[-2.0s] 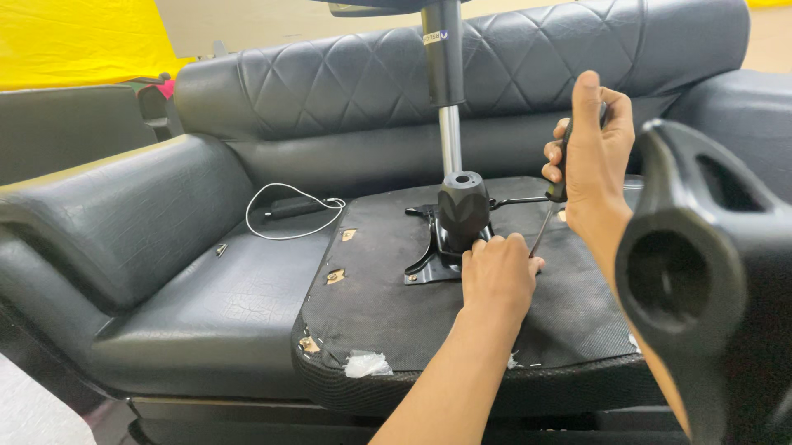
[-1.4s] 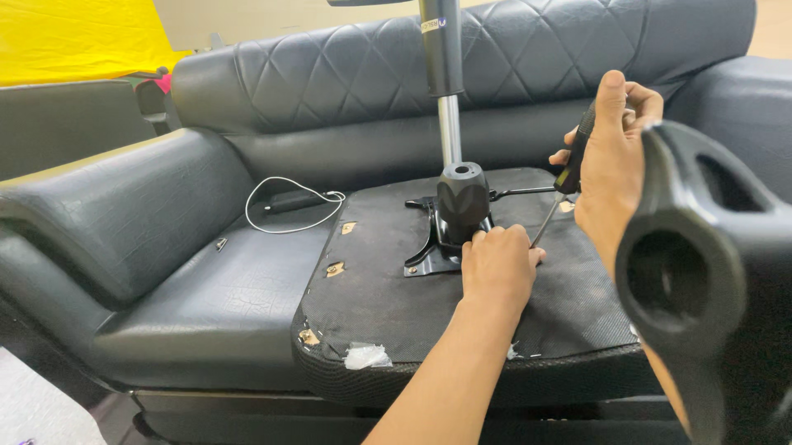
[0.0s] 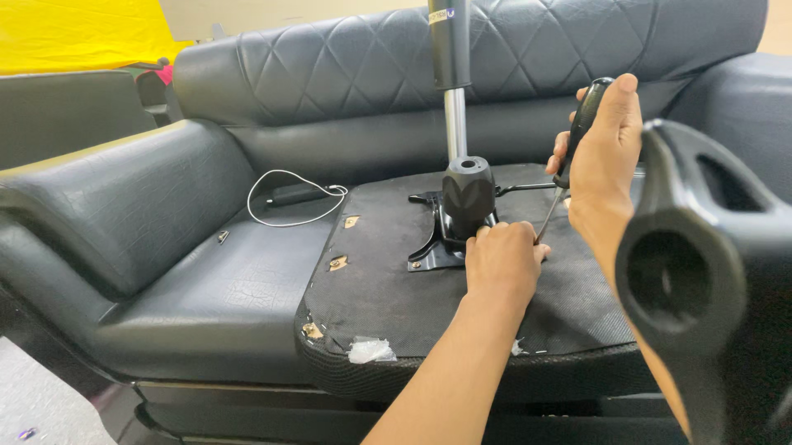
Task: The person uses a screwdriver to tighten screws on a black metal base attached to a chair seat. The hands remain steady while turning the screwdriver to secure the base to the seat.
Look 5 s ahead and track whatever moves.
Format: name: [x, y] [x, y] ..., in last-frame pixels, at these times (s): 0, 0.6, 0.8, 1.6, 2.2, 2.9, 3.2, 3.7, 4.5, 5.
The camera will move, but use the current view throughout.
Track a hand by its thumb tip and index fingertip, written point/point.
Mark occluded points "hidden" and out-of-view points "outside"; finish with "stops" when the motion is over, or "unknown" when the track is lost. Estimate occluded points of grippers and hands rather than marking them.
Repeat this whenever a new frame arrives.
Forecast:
right hand: [632, 76]/[583, 100] [621, 83]/[573, 110] [634, 79]/[593, 109] [618, 83]/[594, 115] [618, 93]/[603, 84] [620, 76]/[601, 76] [607, 75]/[594, 88] [630, 83]/[584, 105] [626, 72]/[577, 135] [601, 66]/[568, 100]

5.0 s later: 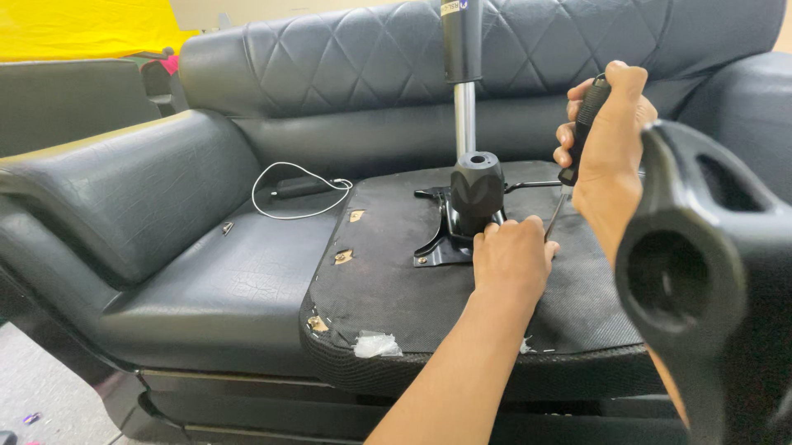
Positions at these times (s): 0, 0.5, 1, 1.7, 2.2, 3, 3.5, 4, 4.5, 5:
right hand: [616, 61]/[581, 96] [623, 53]/[596, 81] [628, 53]/[595, 74] [624, 38]/[588, 81] [620, 56]/[583, 92] [629, 48]/[594, 88] [636, 49]/[600, 87] [623, 54]/[596, 94] [631, 49]/[597, 80] [633, 44]/[594, 86]

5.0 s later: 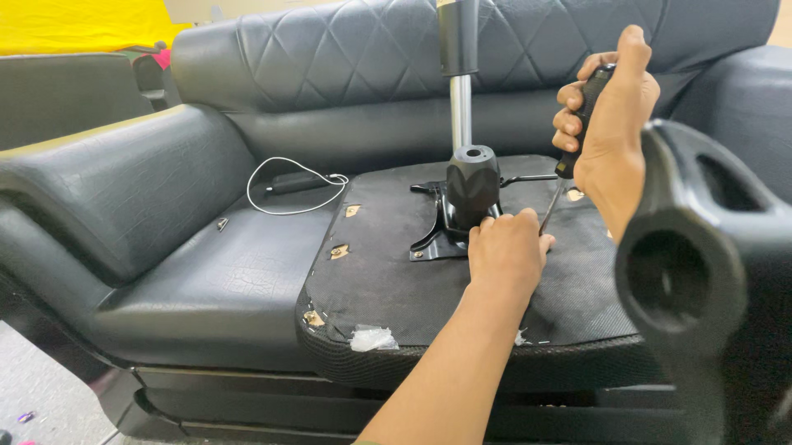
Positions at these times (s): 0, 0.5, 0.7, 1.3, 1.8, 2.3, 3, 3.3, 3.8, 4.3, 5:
right hand: [631, 36]/[592, 79] [610, 45]/[574, 87] [601, 41]/[572, 94] [638, 36]/[582, 91] [615, 47]/[584, 91] [616, 41]/[598, 64] [583, 48]/[580, 75] [623, 35]/[588, 80] [626, 40]/[591, 92] [599, 48]/[587, 81] [584, 50]/[575, 86]

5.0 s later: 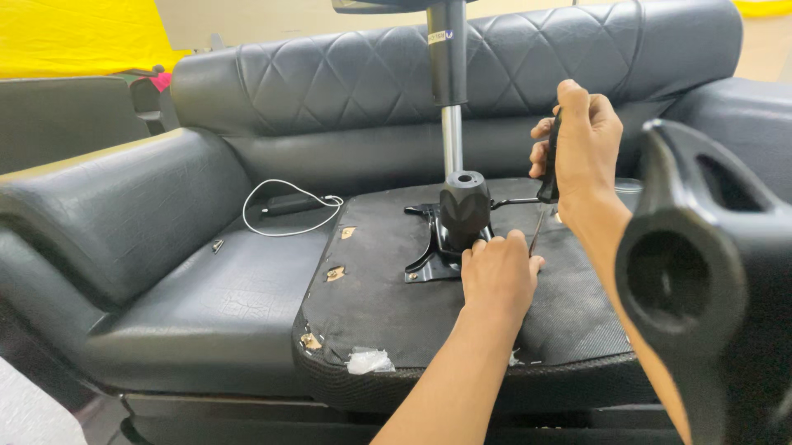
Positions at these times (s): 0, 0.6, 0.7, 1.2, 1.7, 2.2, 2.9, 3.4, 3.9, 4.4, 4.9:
right hand: [566, 84]/[559, 117] [586, 86]/[561, 114] [588, 83]/[564, 105] [560, 90]/[559, 116] [590, 87]/[562, 127] [554, 76]/[555, 123] [567, 82]/[564, 121] [588, 80]/[574, 121] [574, 94]/[568, 114] [568, 89]/[565, 115] [585, 77]/[566, 124]

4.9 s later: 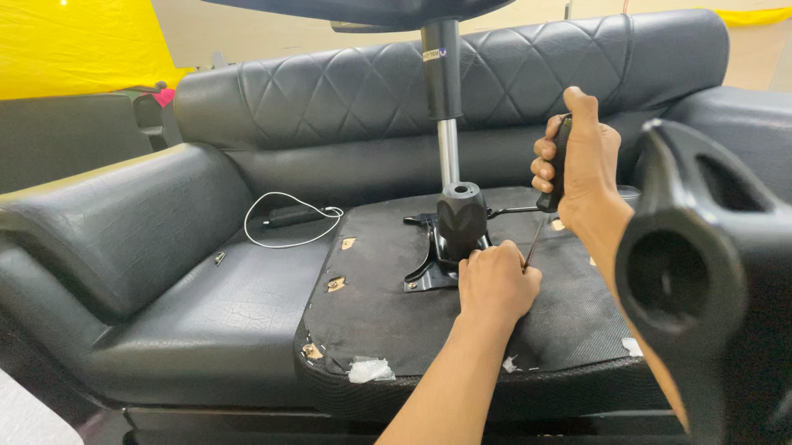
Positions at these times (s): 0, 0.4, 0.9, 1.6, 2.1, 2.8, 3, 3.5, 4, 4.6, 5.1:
right hand: [575, 86]/[559, 131] [581, 85]/[563, 128] [583, 92]/[559, 131] [580, 76]/[553, 120] [542, 82]/[533, 122] [556, 98]/[558, 141] [571, 96]/[557, 146] [568, 103]/[555, 127] [554, 93]/[548, 123] [580, 80]/[569, 117] [565, 73]/[549, 123]

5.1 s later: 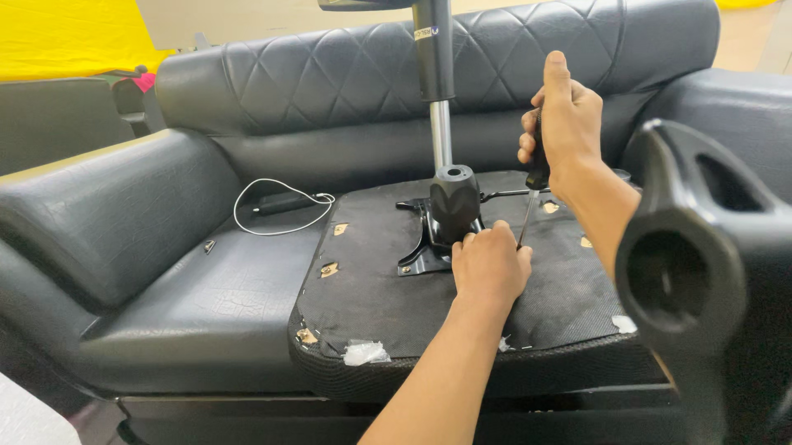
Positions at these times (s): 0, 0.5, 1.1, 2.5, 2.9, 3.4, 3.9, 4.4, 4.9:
right hand: [559, 51]/[543, 104] [573, 54]/[557, 108] [614, 43]/[565, 95] [566, 63]/[547, 99] [600, 57]/[571, 111] [586, 71]/[565, 109] [573, 71]/[556, 95] [575, 76]/[559, 97] [565, 71]/[559, 103]

